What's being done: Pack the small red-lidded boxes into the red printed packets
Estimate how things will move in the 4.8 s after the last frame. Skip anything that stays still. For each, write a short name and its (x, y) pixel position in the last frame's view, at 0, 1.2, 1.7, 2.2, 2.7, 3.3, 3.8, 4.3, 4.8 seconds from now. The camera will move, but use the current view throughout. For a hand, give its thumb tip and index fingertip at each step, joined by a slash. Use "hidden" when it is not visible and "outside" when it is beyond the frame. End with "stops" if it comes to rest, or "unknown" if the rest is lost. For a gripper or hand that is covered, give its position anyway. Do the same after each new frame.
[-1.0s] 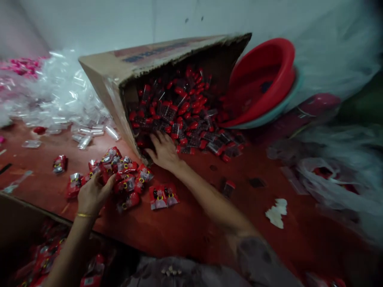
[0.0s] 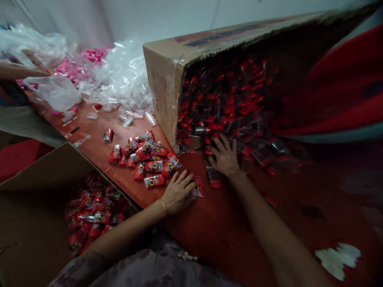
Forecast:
red printed packet: (197, 186) (200, 187) (201, 188) (201, 189) (202, 185) (217, 183) (211, 185) (209, 188) (208, 188)
small red-lidded box: hidden hidden hidden hidden hidden hidden (232, 200) (230, 201) (221, 208)
left hand: (196, 199)/(198, 184) (200, 196)/(203, 196) (200, 188)/(201, 183) (203, 185)/(203, 179) (204, 178)/(204, 175) (219, 183)/(214, 171) (209, 195)/(206, 190) (206, 185)/(195, 187) (206, 188)/(197, 188)
right hand: (210, 155)/(206, 147) (213, 197)/(208, 192) (214, 197)/(208, 193) (218, 199)/(212, 195) (222, 200)/(216, 196) (223, 186)/(214, 187) (212, 195)/(204, 204) (240, 202)/(225, 188) (227, 211)/(220, 199)

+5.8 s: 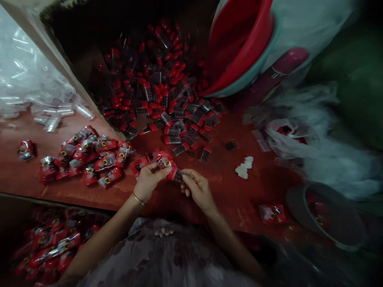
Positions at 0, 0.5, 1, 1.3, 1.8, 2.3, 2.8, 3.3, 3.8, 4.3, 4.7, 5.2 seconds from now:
red printed packet: (166, 165) (157, 162) (154, 160) (155, 160) (145, 163) hidden hidden hidden hidden hidden hidden hidden
small red-lidded box: (178, 175) (171, 171) (166, 168) (165, 166) (152, 166) hidden hidden hidden hidden hidden hidden hidden
red printed packet: hidden hidden hidden hidden hidden (154, 159) (161, 156) (172, 152) (171, 159) (167, 159) (164, 157) (170, 160)
small red-lidded box: hidden hidden hidden hidden hidden hidden hidden (192, 153) (192, 153) (193, 154) (190, 158) (189, 175)
left hand: (173, 168)/(171, 165) (171, 165)/(171, 163) (166, 165)/(174, 161) (164, 164)/(171, 164) (157, 164)/(163, 167) (98, 143)/(117, 142) (164, 161)/(165, 155) (171, 162)/(167, 150) (176, 164)/(173, 173) (168, 158)/(164, 162) (165, 154)/(161, 159) (170, 158)/(168, 161)
right hand: (183, 176)/(179, 176) (174, 175)/(170, 173) (168, 171)/(165, 173) (165, 169)/(162, 170) (156, 169)/(159, 173) (177, 155)/(179, 147) (184, 165)/(186, 156) (175, 160)/(170, 164) (177, 164)/(174, 173) (187, 158)/(194, 161) (190, 164)/(196, 159) (191, 179)/(189, 174)

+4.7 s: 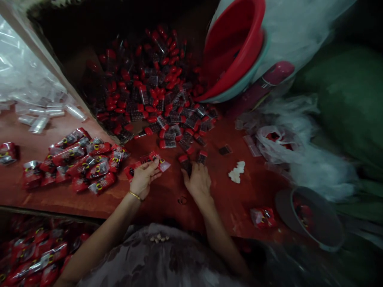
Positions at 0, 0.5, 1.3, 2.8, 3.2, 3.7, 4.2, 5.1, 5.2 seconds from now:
red printed packet: (159, 163) (166, 166) (158, 165) (160, 162) (156, 159) (159, 167) (123, 170) (31, 178) (31, 178)
small red-lidded box: (186, 163) (184, 182) (174, 174) (171, 171) (165, 167) (165, 171) hidden hidden hidden
small red-lidded box: (202, 158) (202, 158) (202, 158) (202, 158) (202, 158) (202, 158) (203, 158) (192, 160) (192, 160)
left hand: (160, 160)/(157, 164) (165, 164)/(163, 167) (170, 167)/(170, 169) (171, 166)/(170, 168) (169, 164)/(171, 163) (166, 168)/(175, 176) (57, 152)/(88, 147) (149, 173)/(148, 164) (151, 170)/(149, 161)
right hand: (185, 169)/(191, 164) (186, 185)/(184, 180) (174, 177)/(174, 173) (169, 175)/(171, 172) (171, 174)/(168, 173) (166, 177)/(169, 180) (198, 160)/(204, 154) (163, 165)/(159, 163) (165, 164)/(160, 161)

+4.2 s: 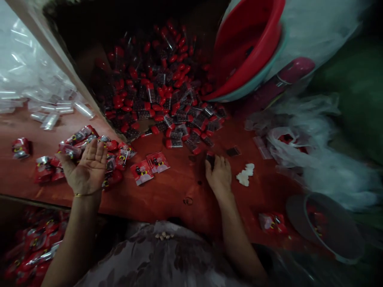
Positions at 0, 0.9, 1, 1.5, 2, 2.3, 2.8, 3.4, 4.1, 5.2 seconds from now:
red printed packet: (127, 169) (42, 173) stops
red printed packet: (158, 163) (156, 159) (159, 160) (174, 162) (179, 164) (176, 162) (177, 163) (177, 167) (171, 159) (176, 163)
small red-lidded box: (210, 159) (199, 160) (199, 160) (199, 160) (199, 160) (202, 162) (196, 183) (193, 179) (184, 170) (179, 175)
left hand: (67, 149)/(96, 145) (155, 172)/(154, 163) (157, 169)/(155, 160) (174, 164)/(175, 169) (181, 166)/(178, 167) (177, 161)/(170, 163) (177, 162)/(173, 164) (186, 173)/(181, 169) (183, 170)/(183, 169) (184, 175)/(182, 175)
right hand: (205, 161)/(211, 154) (169, 164)/(164, 163) (172, 163)/(166, 161) (177, 168)/(174, 169) (185, 168)/(180, 177) (197, 161)/(204, 162) (198, 183)/(199, 180) (192, 178)/(192, 175) (183, 176)/(184, 172) (193, 171)/(192, 163)

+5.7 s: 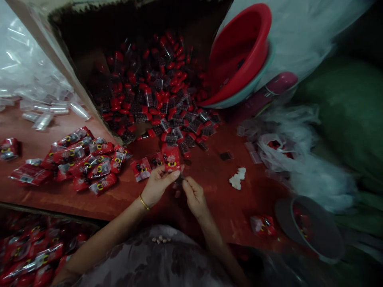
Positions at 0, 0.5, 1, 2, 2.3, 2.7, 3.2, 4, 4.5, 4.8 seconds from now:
red printed packet: (171, 159) (173, 168) (166, 161) (130, 160) (107, 155) (81, 150) (81, 150) hidden hidden hidden
red printed packet: (156, 161) (156, 161) (156, 161) (156, 161) (156, 161) (156, 161) (156, 161) (156, 161) (165, 163) (166, 162)
left hand: (181, 173)/(182, 169) (185, 179)/(189, 186) (174, 166)/(176, 171) (140, 163)/(144, 169) (77, 145)/(91, 147) (115, 164)/(118, 158) (152, 182)/(152, 169) (156, 181)/(157, 173) (166, 164)/(168, 161) (165, 165)/(167, 160)
right hand: (182, 181)/(177, 187) (193, 176)/(188, 186) (186, 180)/(183, 187) (176, 183)/(173, 185) unknown

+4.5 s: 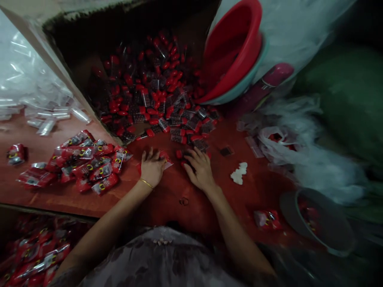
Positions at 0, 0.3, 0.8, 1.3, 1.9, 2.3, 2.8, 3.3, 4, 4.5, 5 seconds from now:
red printed packet: (165, 161) (165, 160) (161, 160) (167, 161) (166, 161) (165, 164) (167, 165) (170, 171) (166, 162) (163, 160) (167, 157)
small red-lidded box: hidden hidden hidden (192, 161) (192, 161) (190, 166) (192, 180) (182, 184) (179, 175) (173, 176) (176, 172)
right hand: (185, 164)/(183, 157) (172, 173)/(169, 169) (171, 166)/(172, 162) (177, 164)/(172, 169) (174, 169)/(173, 181) (187, 170)/(181, 165) (190, 183)/(188, 180) (181, 188)/(180, 190) (181, 178)/(178, 182) (174, 182)/(171, 180) (177, 180)/(173, 182)

